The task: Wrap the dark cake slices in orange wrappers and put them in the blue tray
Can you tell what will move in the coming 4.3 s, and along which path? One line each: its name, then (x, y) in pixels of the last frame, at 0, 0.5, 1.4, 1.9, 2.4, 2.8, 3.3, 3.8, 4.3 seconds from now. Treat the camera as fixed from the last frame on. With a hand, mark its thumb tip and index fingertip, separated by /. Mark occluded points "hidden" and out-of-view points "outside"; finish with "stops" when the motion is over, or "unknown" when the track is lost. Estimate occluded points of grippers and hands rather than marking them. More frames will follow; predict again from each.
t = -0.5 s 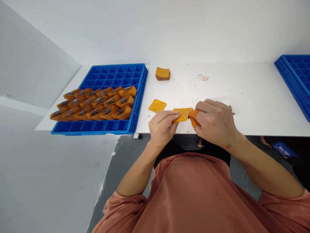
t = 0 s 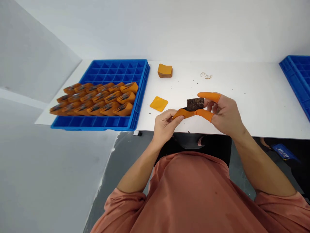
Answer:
orange wrapper: (185, 113) (186, 114) (184, 113) (175, 110) (170, 115) (179, 116) (180, 115) (179, 116) (186, 116)
dark cake slice: (195, 104) (196, 108) (196, 111) (209, 109) (206, 111) (186, 122) (185, 121) (182, 113) (187, 111)
left hand: (185, 116)/(182, 118) (184, 117)/(183, 121) (179, 116)/(181, 115) (172, 111)/(173, 112) (169, 118)/(166, 123) (173, 120)/(173, 123) (174, 119)/(175, 121) (179, 120)/(177, 120) (181, 119)/(178, 120)
right hand: (198, 110)/(196, 96) (202, 107)/(195, 107) (207, 112)/(204, 120) (221, 110)/(213, 109) (217, 110)/(209, 113) (199, 119)/(193, 123) (197, 121)/(195, 130) (193, 119)/(191, 112) (197, 116)/(197, 117)

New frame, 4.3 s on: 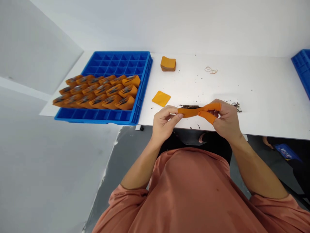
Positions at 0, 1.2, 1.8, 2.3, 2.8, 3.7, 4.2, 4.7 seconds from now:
orange wrapper: (189, 112) (200, 116) (205, 120) (224, 117) (235, 116) (209, 122) (198, 124) (122, 98)
left hand: (184, 115)/(181, 115) (160, 144)/(162, 145) (163, 142)/(164, 143) (176, 106)/(177, 107) (202, 135)/(201, 116) (200, 122)/(200, 122) (195, 125)/(194, 125) (118, 100)/(118, 106)
right hand: (201, 112)/(201, 113) (206, 118)/(209, 117) (212, 123)/(216, 119) (229, 122)/(238, 118) (240, 122)/(249, 117) (215, 122)/(216, 121) (205, 125)/(204, 124) (201, 124)/(201, 122)

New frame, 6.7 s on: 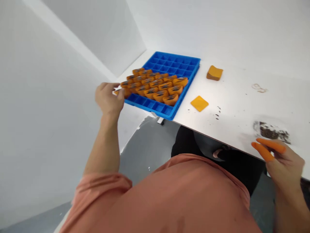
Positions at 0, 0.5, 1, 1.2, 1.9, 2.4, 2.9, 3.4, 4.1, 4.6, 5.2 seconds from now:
dark cake slice: (268, 133) (268, 133) (268, 133) (268, 133) (268, 133) (268, 133) (268, 133) (263, 130) (285, 131) (298, 133) (289, 131)
left hand: (126, 90)/(121, 88) (230, 128)/(228, 108) (226, 168)/(231, 143) (217, 147)/(219, 127) (223, 165)/(231, 147) (217, 151)/(222, 142) (209, 146)/(214, 141) (211, 145)/(215, 140) (204, 125)/(205, 122) (195, 108)/(199, 105) (200, 100)/(199, 103)

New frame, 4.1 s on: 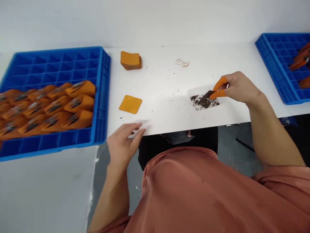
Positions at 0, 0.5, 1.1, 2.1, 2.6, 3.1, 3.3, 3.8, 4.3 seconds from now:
orange wrapper: (130, 104) (133, 103) (133, 98) (168, 76) (171, 77) (172, 76) (171, 78) (171, 74) (172, 72)
dark cake slice: (208, 98) (212, 98) (205, 100) (183, 53) (176, 64) (174, 68) (174, 67) (172, 67) (171, 69)
left hand: (143, 128)/(143, 125) (131, 111)/(136, 105) (129, 101)/(132, 105) (165, 80)/(165, 83) (169, 82)/(163, 86) (170, 83)/(165, 85) (171, 83)/(167, 85) (168, 78)/(167, 78) (165, 75)/(166, 75)
right hand: (209, 98)/(213, 93) (214, 102)/(219, 96) (205, 104)/(211, 97) (181, 56)/(189, 61) (175, 69)/(182, 66) (172, 71)/(177, 72) (174, 71)/(178, 72) (176, 70)/(177, 73) (178, 71)/(177, 72)

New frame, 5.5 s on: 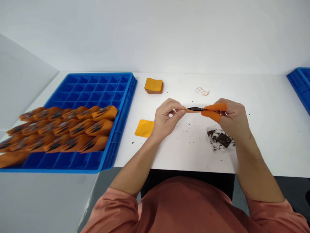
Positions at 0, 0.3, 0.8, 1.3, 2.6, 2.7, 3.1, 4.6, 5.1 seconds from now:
orange wrapper: (194, 110) (196, 109) (195, 114) (195, 118) (196, 119) (196, 119) (194, 119) (8, 159) (17, 155)
left hand: (185, 110)/(185, 111) (183, 110)/(183, 110) (187, 112)/(188, 114) (188, 113)/(189, 114) (192, 117)/(193, 119) (193, 118)/(194, 119) (195, 120)/(193, 120) outside outside/(9, 160)
right hand: (202, 111)/(203, 111) (203, 111)/(204, 111) (198, 116)/(199, 113) (201, 116)/(196, 115) (198, 117)/(196, 118) (198, 117)/(196, 119) (198, 118)/(197, 121) unknown

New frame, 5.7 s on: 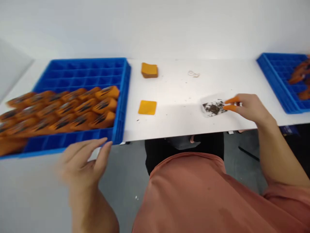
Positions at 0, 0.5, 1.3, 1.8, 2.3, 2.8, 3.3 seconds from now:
orange wrapper: (147, 107) (147, 107) (150, 106) (150, 102) (153, 105) (153, 104) (176, 113)
dark cake slice: (214, 109) (211, 108) (230, 102) (239, 102) (229, 100) (227, 101) (197, 111)
left hand: (109, 142)/(107, 139) (145, 139)/(144, 137) (150, 112)/(150, 108) (150, 108)/(148, 109) (154, 107)/(148, 111) (148, 107)/(148, 109) (179, 117)/(166, 122)
right hand: (225, 107)/(226, 106) (213, 111)/(213, 108) (226, 104)/(233, 101) (238, 102)/(244, 101) (231, 102)/(233, 101) (226, 103)/(233, 101) (198, 115)/(206, 111)

